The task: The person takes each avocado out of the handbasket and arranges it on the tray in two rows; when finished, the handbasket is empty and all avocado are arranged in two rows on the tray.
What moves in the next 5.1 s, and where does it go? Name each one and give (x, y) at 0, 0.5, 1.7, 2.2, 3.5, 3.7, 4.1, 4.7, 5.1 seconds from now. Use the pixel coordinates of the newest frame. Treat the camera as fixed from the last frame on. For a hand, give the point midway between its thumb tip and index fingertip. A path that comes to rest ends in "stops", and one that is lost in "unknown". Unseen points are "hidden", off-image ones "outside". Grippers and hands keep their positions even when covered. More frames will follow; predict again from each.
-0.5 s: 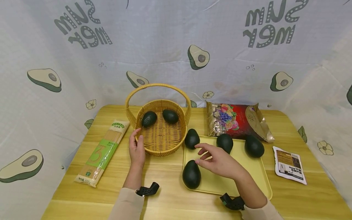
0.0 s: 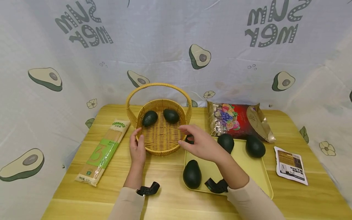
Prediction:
dark green avocado: (171, 116) (169, 115) (164, 122) (160, 122) (185, 133) (190, 137) (201, 144) (218, 152) (224, 161)
right hand: (184, 136) (169, 113) (168, 122) (162, 122) (183, 130) (188, 133) (202, 138) (222, 147) (226, 156)

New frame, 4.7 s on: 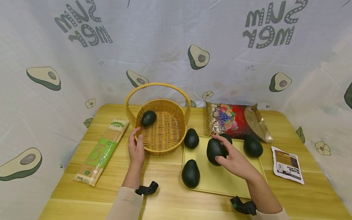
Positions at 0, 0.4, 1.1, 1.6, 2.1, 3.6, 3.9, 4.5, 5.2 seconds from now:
dark green avocado: (216, 152) (222, 160) (227, 177) (229, 180) (220, 176) (229, 182) (229, 182) (229, 179) (229, 179)
right hand: (221, 147) (225, 156) (232, 169) (234, 173) (228, 171) (231, 175) (232, 174) (234, 153) (191, 144)

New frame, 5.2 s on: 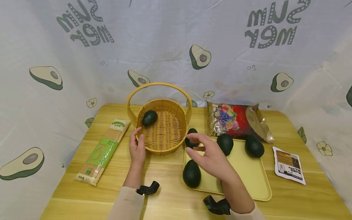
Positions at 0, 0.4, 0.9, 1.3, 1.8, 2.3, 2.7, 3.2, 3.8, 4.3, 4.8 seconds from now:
dark green avocado: (150, 118) (150, 118) (150, 118) (150, 118) (148, 120) (148, 119) (148, 120) (146, 120) (146, 118) (148, 111) (147, 111)
right hand: (193, 144) (172, 135) (161, 116) (157, 116) (154, 118) (153, 119) (152, 118) (149, 117) (151, 117) (152, 109) (151, 109)

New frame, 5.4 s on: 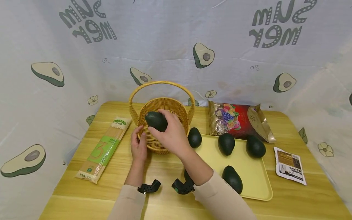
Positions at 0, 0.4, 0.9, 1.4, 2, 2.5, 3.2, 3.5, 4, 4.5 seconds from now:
dark green avocado: (156, 121) (168, 127) (186, 130) (206, 134) (231, 143) (251, 149) (263, 172) (266, 177) (267, 186) (265, 185)
right hand: (160, 119) (171, 125) (189, 128) (211, 129) (239, 136) (260, 142) (269, 161) (270, 166) (270, 173) (269, 174)

